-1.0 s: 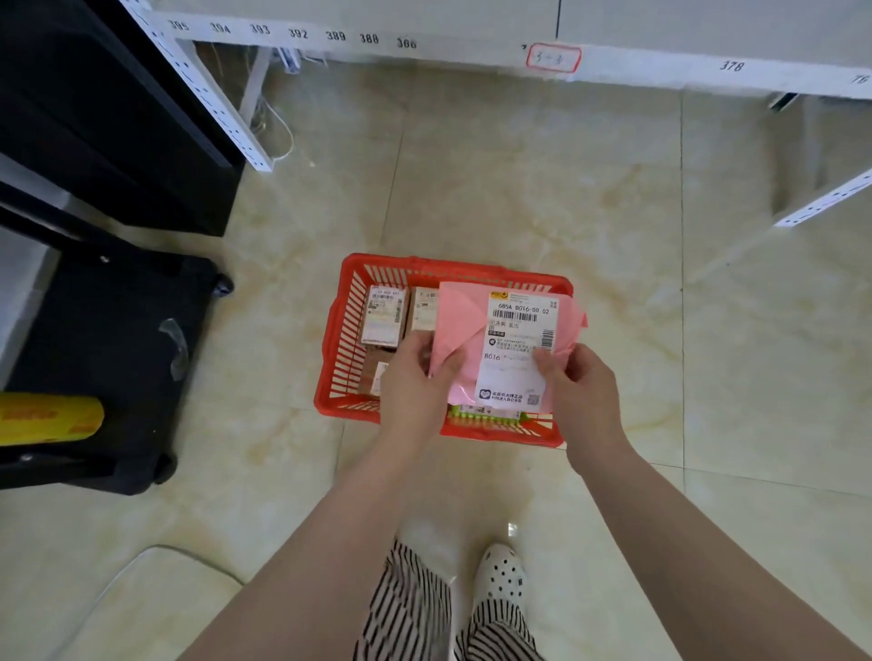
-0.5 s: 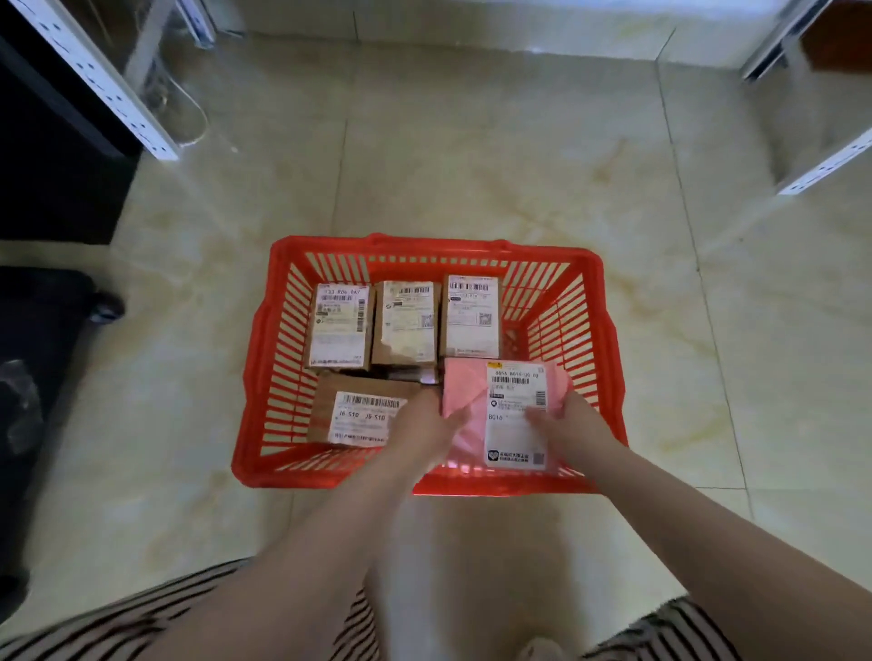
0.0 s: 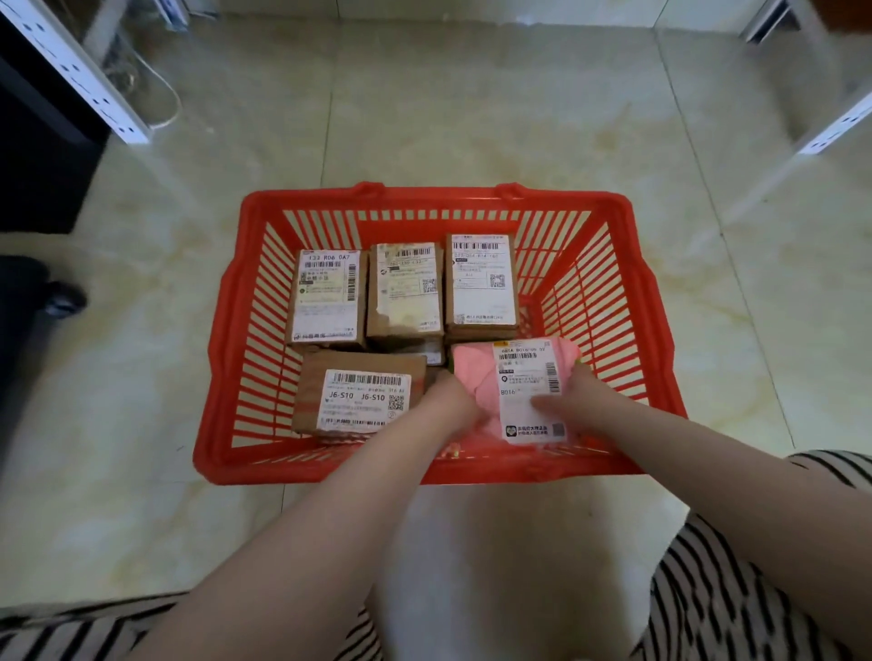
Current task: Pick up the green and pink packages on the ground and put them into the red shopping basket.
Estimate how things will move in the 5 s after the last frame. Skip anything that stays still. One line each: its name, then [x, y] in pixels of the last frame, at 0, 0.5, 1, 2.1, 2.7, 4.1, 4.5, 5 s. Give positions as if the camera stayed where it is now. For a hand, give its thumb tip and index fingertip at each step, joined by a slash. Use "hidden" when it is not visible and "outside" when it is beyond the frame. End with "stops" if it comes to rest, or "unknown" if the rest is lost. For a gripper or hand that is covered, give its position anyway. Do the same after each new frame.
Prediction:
left hand: [486, 412]/[445, 386] [491, 414]/[470, 383] [495, 399]/[460, 371] [371, 329]/[327, 255] [373, 316]/[323, 253] [355, 376]/[302, 297] [358, 393]/[311, 311] [364, 397]/[315, 313]
right hand: [534, 402]/[557, 377] [533, 405]/[558, 374] [532, 406]/[540, 386] [486, 274]/[500, 274] [470, 279]/[485, 260] [420, 336]/[434, 299] [371, 386]/[384, 384] [381, 390]/[388, 389]

